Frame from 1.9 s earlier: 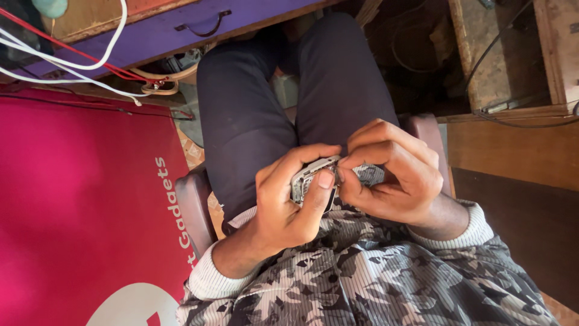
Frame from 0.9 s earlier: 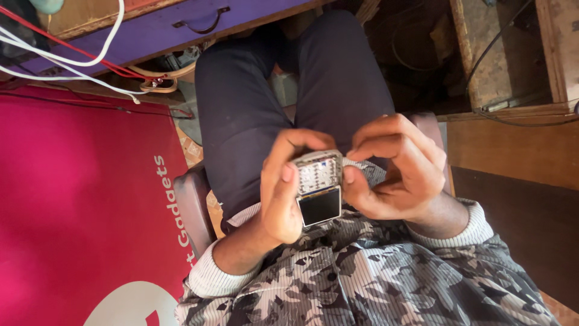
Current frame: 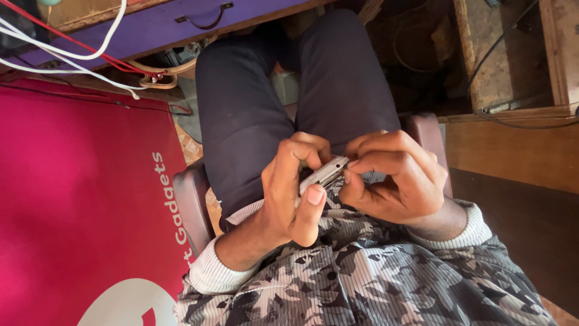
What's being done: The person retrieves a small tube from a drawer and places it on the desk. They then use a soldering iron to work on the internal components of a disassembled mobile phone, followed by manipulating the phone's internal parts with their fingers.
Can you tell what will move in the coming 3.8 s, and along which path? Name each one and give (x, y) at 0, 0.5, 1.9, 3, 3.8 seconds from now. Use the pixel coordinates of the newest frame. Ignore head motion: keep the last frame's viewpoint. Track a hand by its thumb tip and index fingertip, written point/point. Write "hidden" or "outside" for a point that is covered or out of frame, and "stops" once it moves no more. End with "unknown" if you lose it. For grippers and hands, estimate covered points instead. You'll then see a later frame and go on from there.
disassembled keypad phone: (324, 176) (312, 179) (325, 189) (323, 192) (327, 180)
left hand: (321, 185)/(316, 162) (324, 175)/(318, 156) (302, 157)/(333, 150) (303, 150)/(331, 136) (320, 152)/(327, 126)
right hand: (340, 163)/(360, 157) (338, 172)/(352, 167) (344, 149)/(354, 141) (355, 142)/(345, 141) (339, 144)/(336, 136)

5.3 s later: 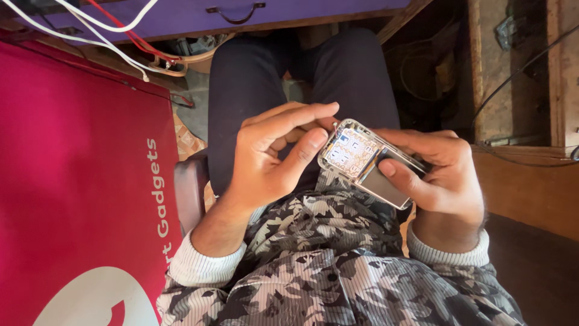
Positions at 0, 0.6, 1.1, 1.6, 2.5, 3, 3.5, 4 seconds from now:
disassembled keypad phone: (369, 164) (369, 163) (376, 171) (377, 173) (382, 178) (385, 182) (374, 153) (351, 128)
left hand: (321, 136)/(331, 109) (324, 128)/(328, 121) (331, 150)/(334, 137) (335, 159)/(341, 139) (334, 156)/(336, 149) (332, 155)/(338, 149) (349, 159)/(349, 134) (324, 122)/(326, 109)
right hand: (387, 166)/(373, 134) (387, 164)/(374, 134) (396, 174)/(381, 141) (396, 177)/(385, 140) (407, 178)/(386, 147) (409, 182)/(389, 151) (398, 157)/(386, 132) (366, 159)/(369, 109)

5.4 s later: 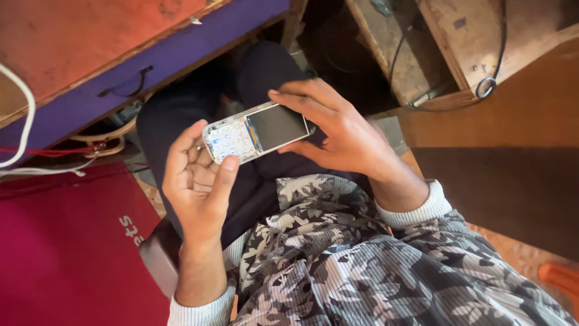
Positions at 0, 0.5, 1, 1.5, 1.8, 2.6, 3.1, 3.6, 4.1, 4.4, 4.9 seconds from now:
disassembled keypad phone: (257, 133) (258, 133) (184, 27) (169, 19) (168, 17) (170, 19) (165, 10) (193, 90) (205, 115) (209, 115) (203, 119)
left hand: (231, 159)/(201, 123) (235, 166)/(202, 128) (126, 60)/(114, 44) (108, 50)/(92, 27) (105, 44)/(95, 38) (106, 46)/(86, 26) (92, 45)/(69, 24) (179, 81)/(163, 52) (211, 106)/(196, 74) (213, 107)/(205, 78) (216, 103)/(205, 84)
right hand: (284, 151)/(272, 92) (282, 149)/(269, 93) (221, 45)/outside (209, 30)/outside (205, 32)/outside (204, 35)/outside (197, 29)/outside (204, 54)/(196, 27) (214, 88)/(212, 71) (217, 89)/(219, 74) (212, 92)/(215, 77)

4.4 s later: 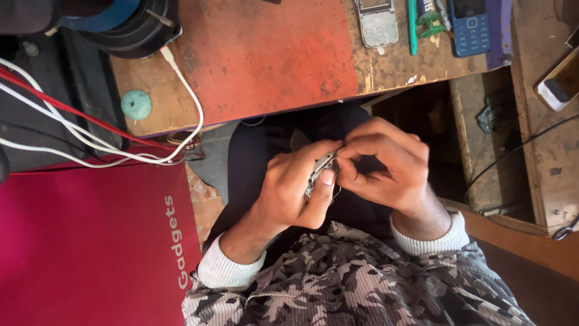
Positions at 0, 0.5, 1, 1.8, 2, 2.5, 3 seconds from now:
disassembled keypad phone: (322, 172) (321, 177) (330, 180) (320, 176) (320, 176) (320, 181) (322, 185)
left hand: (330, 169)/(334, 144) (337, 169)/(336, 152) (342, 169)/(335, 155) (331, 171)/(329, 153) stops
right hand: (337, 154)/(348, 147) (339, 161)/(349, 153) (342, 172)/(350, 160) (332, 159)/(344, 154) (329, 160)/(344, 154) (339, 171)/(346, 162) (344, 176)/(344, 159)

